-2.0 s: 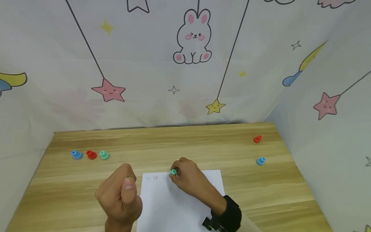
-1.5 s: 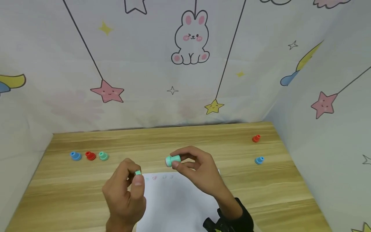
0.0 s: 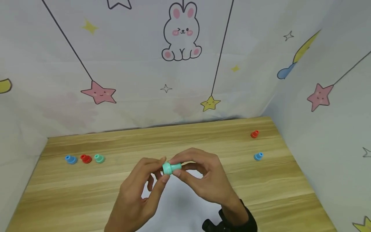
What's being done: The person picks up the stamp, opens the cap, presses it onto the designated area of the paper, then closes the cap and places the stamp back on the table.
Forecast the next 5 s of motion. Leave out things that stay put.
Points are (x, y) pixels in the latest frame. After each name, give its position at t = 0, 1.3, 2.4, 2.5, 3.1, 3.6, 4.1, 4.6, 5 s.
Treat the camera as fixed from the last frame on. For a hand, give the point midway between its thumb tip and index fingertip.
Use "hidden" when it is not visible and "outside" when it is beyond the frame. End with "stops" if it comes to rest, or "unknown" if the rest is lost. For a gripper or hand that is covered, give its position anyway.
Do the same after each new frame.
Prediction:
mint green stamp: (173, 168) (166, 166) (158, 165) (151, 165) (87, 169) (66, 174) (66, 174) (62, 176) (62, 176)
left hand: (164, 168) (160, 168) (153, 165) (146, 164) (84, 166) (63, 172) (62, 172) (97, 156) (141, 151)
right hand: (171, 167) (164, 160) (161, 162) (162, 160) (163, 158) stops

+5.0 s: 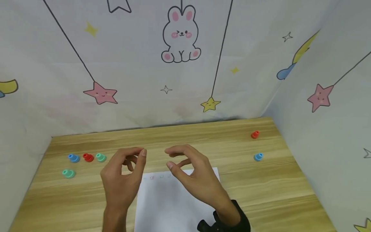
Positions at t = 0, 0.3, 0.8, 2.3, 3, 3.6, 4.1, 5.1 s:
red stamp: (255, 135) (255, 135) (255, 135) (255, 135) (235, 124) (173, 149) (162, 163) (161, 181)
red stamp cap: hidden hidden hidden hidden hidden (170, 150) (158, 164) (148, 176)
left hand: (140, 151) (149, 154) (141, 157) (142, 161) (141, 161) (147, 161) (159, 164) (152, 178)
right hand: (165, 157) (166, 155) (181, 143) (250, 133) (232, 123) (176, 146) (163, 159) (165, 177)

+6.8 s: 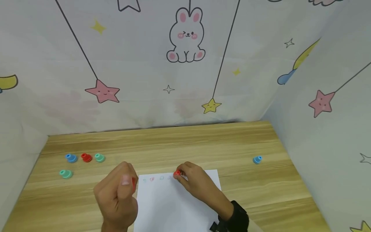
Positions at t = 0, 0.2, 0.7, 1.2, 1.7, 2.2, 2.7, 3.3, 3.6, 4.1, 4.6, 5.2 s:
red stamp: (177, 173) (176, 173) (176, 173) (179, 163) (175, 148) (176, 152) (173, 156) (174, 163) (177, 164) (175, 157) (173, 161) (135, 168)
red stamp cap: (134, 183) (133, 183) (135, 182) (133, 180) (137, 170) (149, 164) (160, 163) (164, 168) (167, 168) (168, 163) (153, 167) (139, 170)
left hand: (127, 180) (126, 180) (127, 178) (126, 176) (133, 168) (149, 160) (158, 162) (164, 169) (167, 169) (167, 162) (168, 163) (129, 166)
right hand: (173, 174) (172, 174) (171, 174) (174, 164) (175, 149) (175, 153) (173, 157) (170, 164) (172, 165) (173, 157) (171, 161) (173, 155)

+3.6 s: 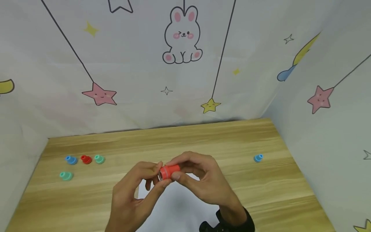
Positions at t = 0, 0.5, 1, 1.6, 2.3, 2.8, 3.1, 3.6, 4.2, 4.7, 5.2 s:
red stamp: (172, 171) (170, 164) (168, 168) (132, 173) (83, 170) (84, 172) (84, 172) (84, 173) (82, 176) stops
red stamp cap: (163, 173) (164, 168) (150, 171) (136, 174) hidden hidden hidden hidden hidden hidden hidden
left hand: (163, 175) (163, 168) (164, 168) (127, 170) (81, 167) (84, 170) (83, 170) (113, 160) (150, 161) (145, 162) (145, 163)
right hand: (169, 169) (170, 162) (167, 166) (169, 160) (175, 155) (174, 156) (173, 157) (171, 158) (172, 155) (187, 145) (241, 134)

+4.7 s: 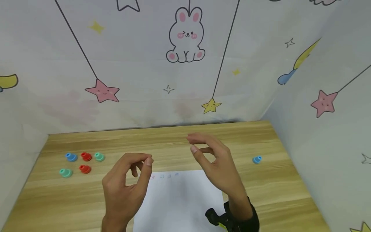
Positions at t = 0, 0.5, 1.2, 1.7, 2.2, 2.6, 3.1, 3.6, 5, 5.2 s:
blue stamp: (257, 159) (258, 160) (259, 160) (258, 160) (245, 144) (208, 141) (171, 159) (167, 162) (191, 162) (187, 162)
blue stamp cap: hidden hidden hidden hidden (242, 144) (203, 142) (166, 161) (161, 163) (125, 176) (125, 181)
left hand: (147, 158) (147, 158) (147, 159) (148, 159) (145, 158) (146, 160) (152, 160) (160, 161) (118, 175) (117, 178)
right hand: (188, 142) (241, 135) (253, 155) (253, 156) (241, 141) (211, 141) (176, 158) (170, 160) (193, 161) (191, 159)

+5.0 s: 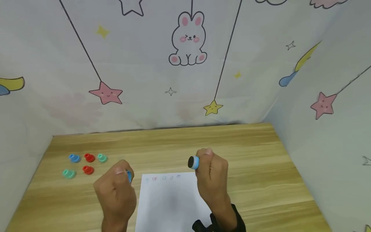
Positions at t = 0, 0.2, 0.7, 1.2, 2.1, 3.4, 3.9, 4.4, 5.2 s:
blue stamp: (194, 162) (189, 163) (155, 162) (152, 162) (188, 173) (184, 159) (167, 162) (162, 171) (169, 175)
blue stamp cap: (129, 177) (129, 181) (95, 210) (86, 217) (89, 214) (96, 209) (129, 180) (152, 173) (160, 176)
left hand: (122, 175) (121, 179) (88, 202) (81, 208) (83, 206) (90, 203) (129, 177) (149, 171) (160, 177)
right hand: (196, 161) (194, 160) (153, 159) (149, 162) (182, 173) (179, 160) (168, 161) (161, 171) (169, 169)

